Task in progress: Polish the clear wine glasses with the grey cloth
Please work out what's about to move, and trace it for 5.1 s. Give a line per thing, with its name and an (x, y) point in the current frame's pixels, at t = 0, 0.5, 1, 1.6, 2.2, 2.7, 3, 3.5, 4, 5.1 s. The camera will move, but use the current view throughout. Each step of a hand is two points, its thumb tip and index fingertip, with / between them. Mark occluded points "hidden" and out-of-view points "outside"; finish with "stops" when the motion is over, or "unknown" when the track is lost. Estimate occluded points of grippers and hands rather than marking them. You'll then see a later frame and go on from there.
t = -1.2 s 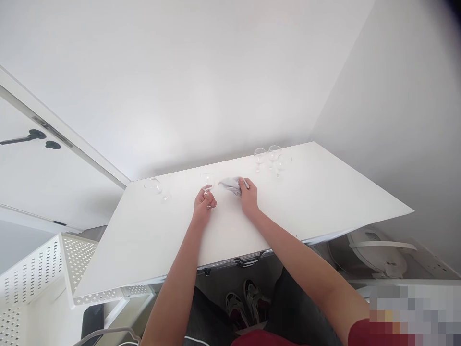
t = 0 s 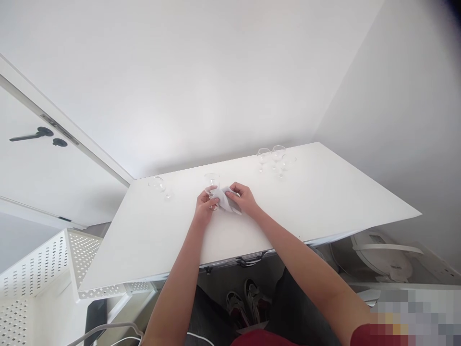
grey cloth: (227, 199) (230, 190) (230, 192) (231, 183) (228, 197) (227, 201) (227, 204) (229, 194) (229, 190) (223, 212)
clear wine glass: (213, 187) (214, 188) (220, 190) (223, 192) (225, 193) (225, 190) (223, 197) (227, 196) hidden (217, 194)
left hand: (218, 200)/(216, 189) (219, 197)/(217, 188) (225, 198)/(227, 204) (228, 204)/(224, 211) (230, 213)/(226, 217) (233, 203)/(229, 213) (234, 215)/(231, 215) (233, 216)/(236, 219) (234, 208)/(230, 210) (214, 195)/(220, 187)
right hand: (227, 192)/(232, 196) (233, 189)/(240, 193) (237, 186)/(231, 184) (225, 195)/(219, 193) (225, 194)/(224, 180) unknown

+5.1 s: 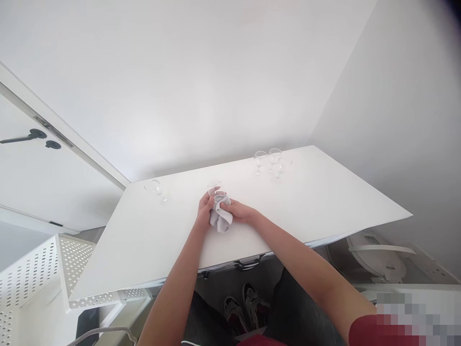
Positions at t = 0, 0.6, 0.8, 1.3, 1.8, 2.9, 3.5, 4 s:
grey cloth: (221, 214) (225, 212) (221, 207) (237, 187) (230, 190) (228, 200) (216, 215) (215, 218)
clear wine glass: (215, 196) (214, 196) (212, 192) (212, 193) (214, 197) (201, 191) (208, 192) (206, 191)
left hand: (212, 197)/(218, 189) (212, 196)/(218, 189) (211, 196)/(215, 187) (215, 199)/(209, 187) (224, 202)/(211, 190) (211, 194)/(199, 184) (215, 196)/(205, 184) (212, 195)/(203, 184)
right hand: (219, 204)/(217, 207) (219, 201)/(218, 208) (216, 202)/(219, 204) (241, 180)/(238, 185) (228, 191)/(229, 191) (227, 199)/(227, 193) (220, 221)/(212, 213) (219, 224)/(209, 215)

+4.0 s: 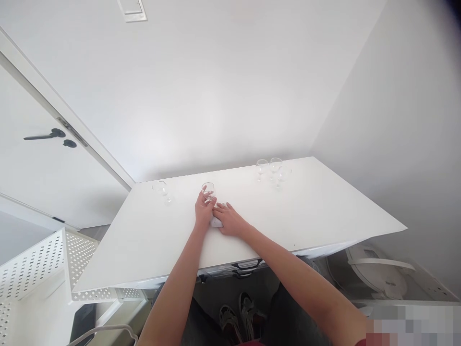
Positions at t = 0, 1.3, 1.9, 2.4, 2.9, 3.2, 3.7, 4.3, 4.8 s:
grey cloth: (217, 220) (249, 196) (249, 196) (249, 196) (249, 196) (249, 195) (249, 193) (238, 204) (233, 199)
clear wine glass: (209, 194) (266, 176) stops
clear wine glass: (164, 191) (164, 191) (164, 191) (164, 191) (164, 191) (166, 189) (171, 191) (191, 191) (211, 194)
left hand: (215, 198)/(207, 187) (203, 195)/(206, 200) (178, 200)/(184, 203) (162, 207)/(167, 206) (159, 203)/(160, 194) (161, 201)/(162, 193) (169, 196)/(169, 191) (184, 192)/(185, 188) (208, 197)/(209, 190)
right hand: (220, 226)/(211, 217) (247, 200)/(253, 194) (247, 200)/(253, 194) (247, 200)/(252, 194) (247, 201)/(252, 195) (248, 199)/(253, 192) (248, 196)/(249, 189) (239, 194)/(236, 197) (230, 198)/(234, 197)

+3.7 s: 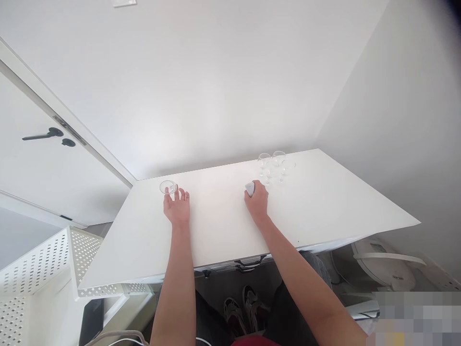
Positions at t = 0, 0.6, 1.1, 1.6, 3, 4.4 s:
grey cloth: (251, 188) (239, 201) (234, 196) (232, 197) (224, 201) (228, 200)
clear wine glass: (169, 189) (190, 188) (211, 191) (213, 192) (211, 192) (213, 195)
left hand: (168, 194)/(168, 188) (183, 190)/(184, 185) (208, 194)/(208, 187) (215, 197)/(212, 189) stops
right hand: (250, 192)/(250, 185) (240, 191)/(237, 194) (230, 195)/(235, 194) (229, 200)/(228, 194) (226, 202)/(219, 192) (230, 201)/(227, 198)

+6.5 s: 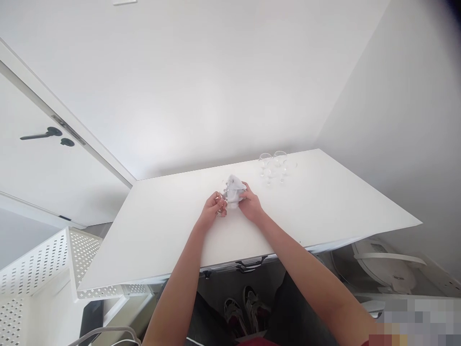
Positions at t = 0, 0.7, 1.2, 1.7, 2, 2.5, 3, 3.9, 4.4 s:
grey cloth: (234, 191) (225, 194) (235, 191) (233, 200) (228, 201) (235, 193) (237, 190) (237, 192) (225, 201)
left hand: (225, 199)/(219, 203) (228, 203)/(222, 208) (233, 210)/(219, 214) (228, 206)/(215, 210) (222, 197)/(217, 202) (226, 202)/(225, 204) (226, 202)/(225, 204) (228, 202)/(225, 205) (222, 197)/(221, 196)
right hand: (240, 193)/(237, 185) (225, 206)/(221, 202) (235, 193)/(232, 193) (236, 190)/(231, 199) (233, 191)/(226, 197) (242, 184)/(228, 186) (239, 193)/(235, 181) (244, 182)/(231, 185) (226, 194)/(220, 197)

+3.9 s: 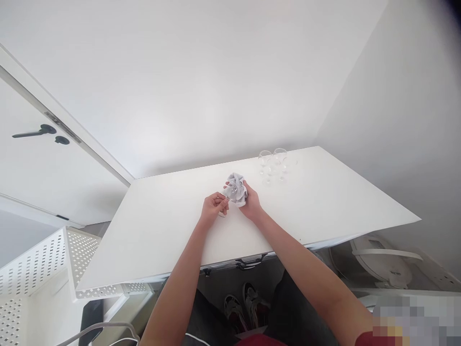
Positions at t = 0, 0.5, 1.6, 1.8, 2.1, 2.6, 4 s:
grey cloth: (236, 190) (224, 199) (225, 209) (226, 207) (223, 209) (226, 204) (232, 201)
clear wine glass: (230, 194) (218, 189) (212, 195) (213, 194) (209, 195) (214, 191) (215, 193)
left hand: (228, 200)/(225, 204) (222, 195)/(221, 194) (211, 191)/(217, 189) (214, 191)/(216, 188) (211, 190)/(212, 189) (212, 192)/(212, 182) (218, 196)/(216, 186)
right hand: (243, 180)/(231, 183) (226, 193)/(220, 195) (220, 201)/(222, 207) (222, 200)/(224, 204) (220, 197)/(219, 204) (221, 200)/(223, 200) (232, 188)/(231, 194)

